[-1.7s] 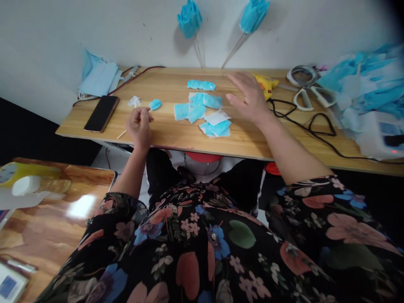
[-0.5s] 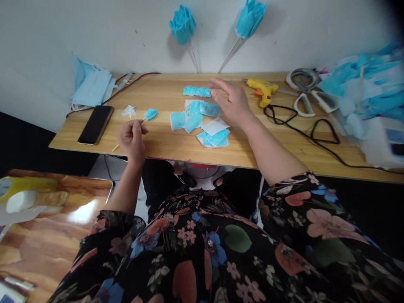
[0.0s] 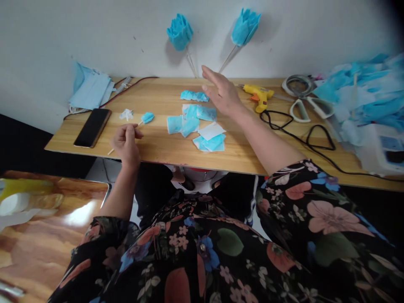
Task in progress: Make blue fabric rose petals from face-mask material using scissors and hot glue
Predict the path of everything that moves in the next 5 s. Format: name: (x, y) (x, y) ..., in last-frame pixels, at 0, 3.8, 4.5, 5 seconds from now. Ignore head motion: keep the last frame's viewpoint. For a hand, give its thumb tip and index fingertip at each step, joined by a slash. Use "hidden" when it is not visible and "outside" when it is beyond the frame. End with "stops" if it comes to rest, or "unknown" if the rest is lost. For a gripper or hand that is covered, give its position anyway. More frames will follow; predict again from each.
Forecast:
blue and white mask fabric square: hidden hidden (178, 113) (202, 97)
right hand: (204, 88)/(197, 68) (207, 99)/(200, 94) (203, 100)/(196, 97) (208, 95)/(212, 105)

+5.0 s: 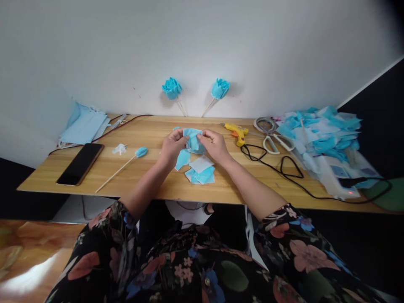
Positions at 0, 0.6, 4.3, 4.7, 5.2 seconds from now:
blue and white mask fabric square: (192, 136) (193, 137) (201, 130) (199, 130) (198, 136)
left hand: (192, 136)/(189, 134) (190, 134)/(187, 128) (147, 210)/(146, 211) (144, 199)/(152, 203) (198, 127)/(198, 128)
right hand: (197, 135)/(201, 143) (200, 132)/(203, 142) (205, 129)/(206, 134) (203, 129)/(203, 134) (201, 132)/(202, 139)

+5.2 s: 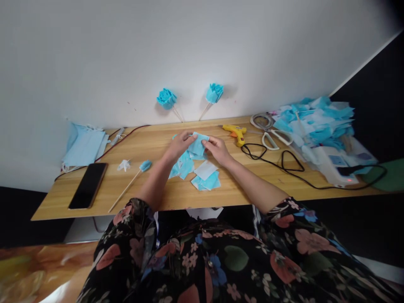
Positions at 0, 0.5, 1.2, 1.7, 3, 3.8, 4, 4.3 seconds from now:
blue and white mask fabric square: (198, 144) (193, 142) (197, 139) (195, 136) (191, 138) stops
left hand: (197, 135)/(197, 136) (192, 136)/(189, 141) (185, 133)/(187, 136) (197, 140)/(194, 129) (193, 139)/(192, 137) (195, 140)/(194, 139) stops
right hand: (201, 141)/(202, 146) (203, 137)/(200, 145) (203, 138)/(206, 144) (198, 147)/(193, 144) (208, 136)/(204, 133) (202, 143)/(200, 144) stops

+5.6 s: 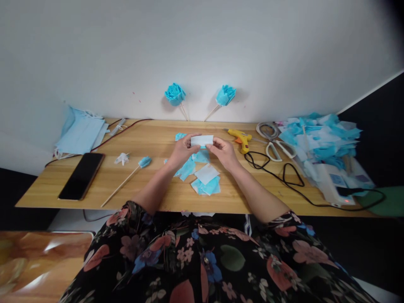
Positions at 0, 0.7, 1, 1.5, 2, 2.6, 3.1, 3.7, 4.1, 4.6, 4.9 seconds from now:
blue and white mask fabric square: (202, 141) (207, 137) (203, 140) (181, 129) (174, 127) (173, 127) (170, 127) (185, 129) (201, 140) stops
left hand: (200, 147)/(202, 135) (205, 144)/(205, 143) (200, 140)/(197, 149) (182, 129)/(183, 136) (175, 125)/(175, 133) (173, 126)/(175, 133) (172, 124)/(172, 133) (185, 130)/(184, 136) (201, 144)/(197, 151) stops
right hand: (206, 145)/(205, 144) (208, 144)/(207, 142) (205, 146)/(205, 141) (213, 140)/(210, 143) (247, 143)/(247, 138) (243, 150)/(246, 147) (247, 147)/(249, 144) (226, 121)/(224, 114) (216, 133)/(203, 145) (208, 137)/(210, 145) (206, 141)/(203, 146)

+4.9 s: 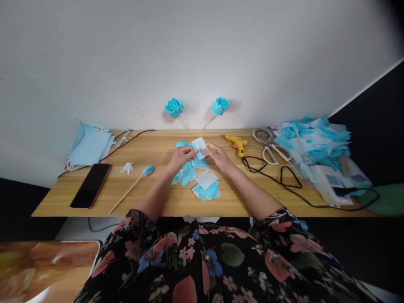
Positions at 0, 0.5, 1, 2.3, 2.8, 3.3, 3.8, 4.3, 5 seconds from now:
blue and white mask fabric square: (199, 147) (200, 148) (199, 147) (198, 147) (178, 136) (172, 135) (172, 137) (173, 137) (193, 141)
blue fabric rose on stick: (219, 109) (219, 109) (219, 109) (219, 109) (219, 109) (219, 109) (210, 107) (197, 108) (196, 107)
left hand: (201, 150)/(193, 158) (198, 146)/(193, 155) (195, 143)/(193, 154) (196, 146)/(189, 154) (177, 135)/(176, 141) (171, 134)/(170, 142) (170, 136)/(169, 144) (172, 136)/(171, 144) (189, 141)/(186, 150)
right hand: (204, 148)/(202, 154) (199, 157)/(197, 149) (199, 156)/(198, 148) (208, 144)/(204, 146) (209, 142)/(206, 148) (213, 129)/(210, 132) (204, 120)/(205, 122) (198, 121)/(199, 123) (192, 149)/(191, 143)

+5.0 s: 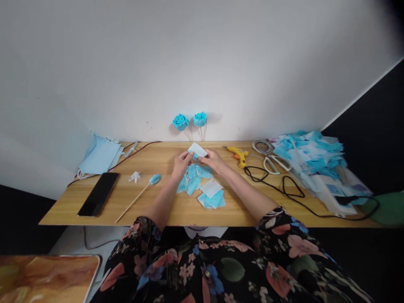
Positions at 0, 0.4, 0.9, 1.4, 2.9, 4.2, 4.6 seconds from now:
blue and white mask fabric square: (198, 151) (211, 157) stops
fuller blue fabric rose on stick: (181, 124) (181, 124) (181, 124) (183, 124) (192, 122) (193, 118) (194, 118)
left hand: (194, 152)/(192, 160) (192, 148)/(193, 148) (186, 137)/(184, 133) (188, 137)/(190, 136) (192, 136)/(193, 135) (191, 126)/(185, 119) (193, 126)/(186, 120)
right hand: (197, 159)/(196, 154) (213, 156)/(210, 150) (209, 144)/(209, 138) (202, 137)/(203, 139) (204, 137)/(205, 139) (206, 134)/(206, 138) (206, 134)/(206, 138)

